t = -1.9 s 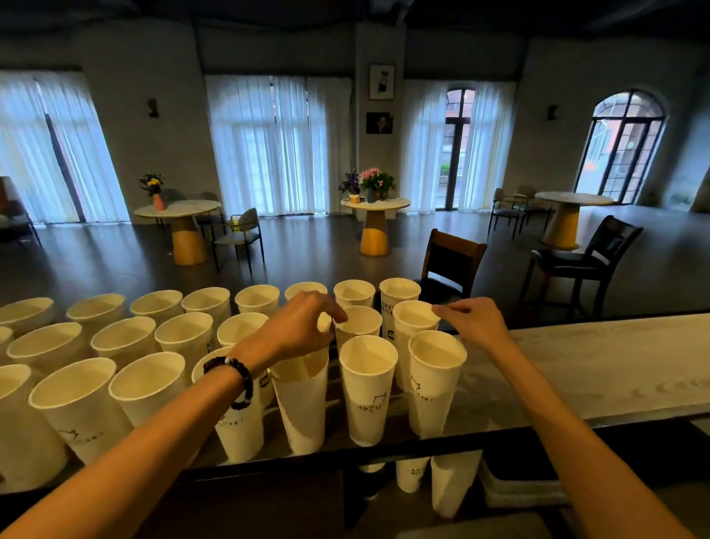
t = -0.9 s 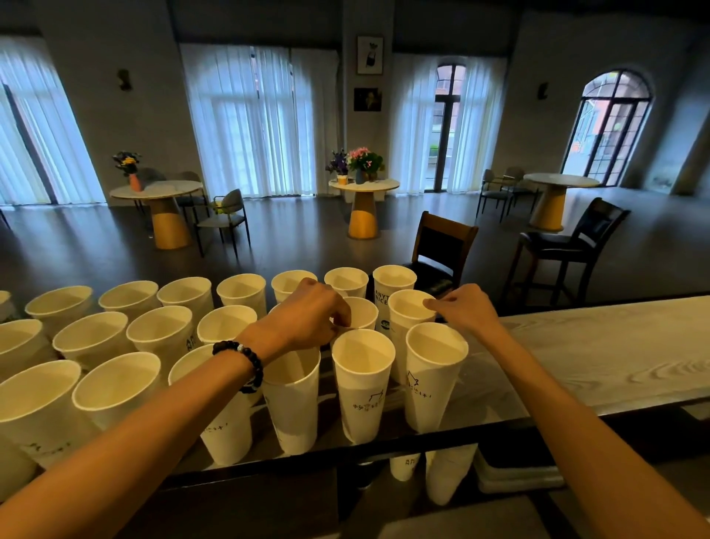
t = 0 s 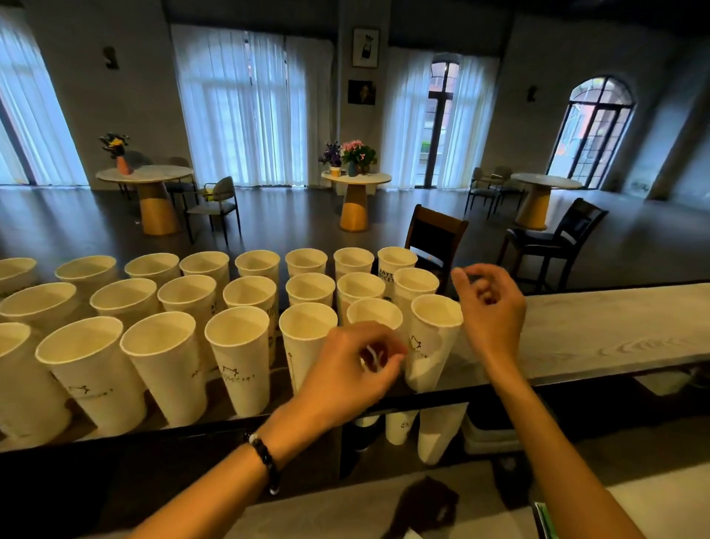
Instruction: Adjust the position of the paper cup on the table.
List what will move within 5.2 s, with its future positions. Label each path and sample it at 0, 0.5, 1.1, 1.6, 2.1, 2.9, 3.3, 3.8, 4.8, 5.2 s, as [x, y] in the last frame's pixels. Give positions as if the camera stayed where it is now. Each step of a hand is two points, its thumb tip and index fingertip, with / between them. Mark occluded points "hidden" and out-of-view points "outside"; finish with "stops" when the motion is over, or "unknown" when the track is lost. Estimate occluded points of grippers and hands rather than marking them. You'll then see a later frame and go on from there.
white paper cup with cat logo: [374, 318] [374, 318] [374, 347] [367, 346] stops
white paper cup: [309, 295] [309, 295] [309, 295] [309, 295] [309, 295] [305, 295] [305, 294] [301, 294] [291, 291] [291, 291]
white paper cup: [189, 301] [189, 301] [189, 301] [189, 301] hidden hidden hidden hidden [172, 300] [176, 301]
white paper cup: [125, 303] [125, 303] [125, 303] [125, 303] [125, 303] [125, 303] [125, 303] [125, 303] [147, 305] [145, 305]
left hand: [401, 356]/[407, 352] [375, 417]/[340, 387] [383, 402]/[360, 381] [375, 398]/[363, 392] [263, 256]/[256, 258] [237, 302]/[248, 296] [240, 300]/[247, 296] [232, 297]/[239, 281] [136, 303]/[140, 297] [134, 303]/[141, 297]
right hand: [459, 273]/[465, 274] [420, 399]/[453, 379] [409, 387]/[446, 375] [443, 375]/[470, 363] [441, 274]/[445, 274] [318, 273]/[322, 272] [317, 270]/[322, 270] [302, 273]/[306, 270] [180, 305]/[187, 299] [187, 304]/[191, 299]

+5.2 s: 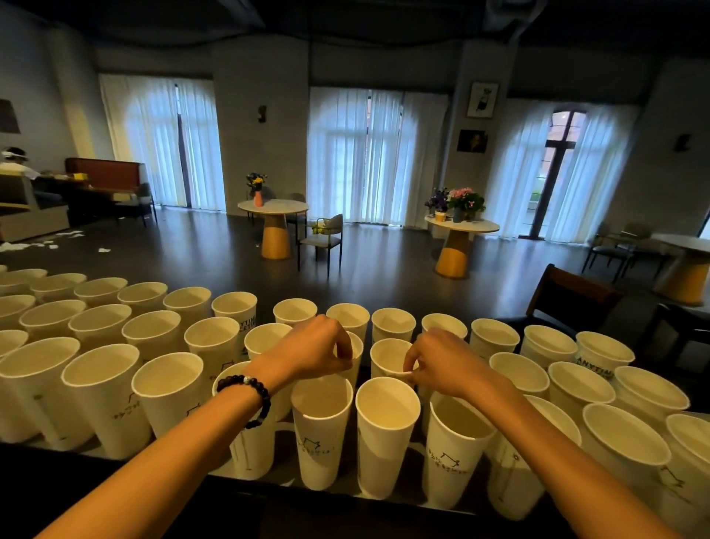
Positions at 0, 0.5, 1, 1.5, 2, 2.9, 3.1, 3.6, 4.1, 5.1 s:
white paper cup: [351, 358] [333, 358] [333, 358] [333, 358] [333, 358] [333, 358] [333, 358] [333, 358] hidden hidden
white paper cup: [266, 343] [266, 343] [266, 343] [266, 343] [261, 348] [204, 339] [204, 339] [204, 339] [204, 339] hidden
white paper cup: [154, 335] [154, 335] [154, 335] [154, 335] [154, 335] [154, 335] [148, 334] [144, 334] [121, 328] [121, 328]
white paper cup: [102, 327] [102, 327] [102, 327] [102, 327] [102, 327] [103, 326] [110, 326] [109, 326] [82, 325] hidden
white paper cup: hidden outside outside outside outside outside outside outside outside [14, 312]
left hand: [353, 359]/[355, 352] [316, 327]/[316, 324] [177, 329]/[182, 325] [172, 327]/[188, 326] [187, 339]/[203, 334] [85, 327]/[93, 322] [96, 329]/[103, 325] [99, 328]/[108, 324] [3, 287]/[12, 284] [3, 313]/[9, 314]
right hand: [401, 370]/[400, 364] [392, 354]/[385, 334] [281, 349]/[278, 335] [276, 352]/[269, 339] [267, 356]/[266, 340] [138, 334]/[138, 326] [143, 336]/[143, 332] [147, 338]/[148, 335] [139, 321]/[126, 316] [23, 322]/[32, 322]

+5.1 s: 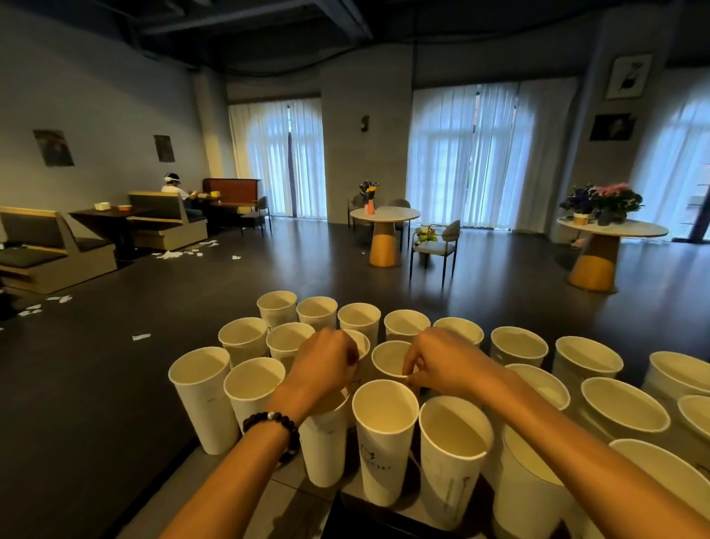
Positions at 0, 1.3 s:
left hand: [358, 355]/[357, 355] [308, 347]/[301, 354]
right hand: [399, 371]/[399, 370] [417, 362]/[409, 346]

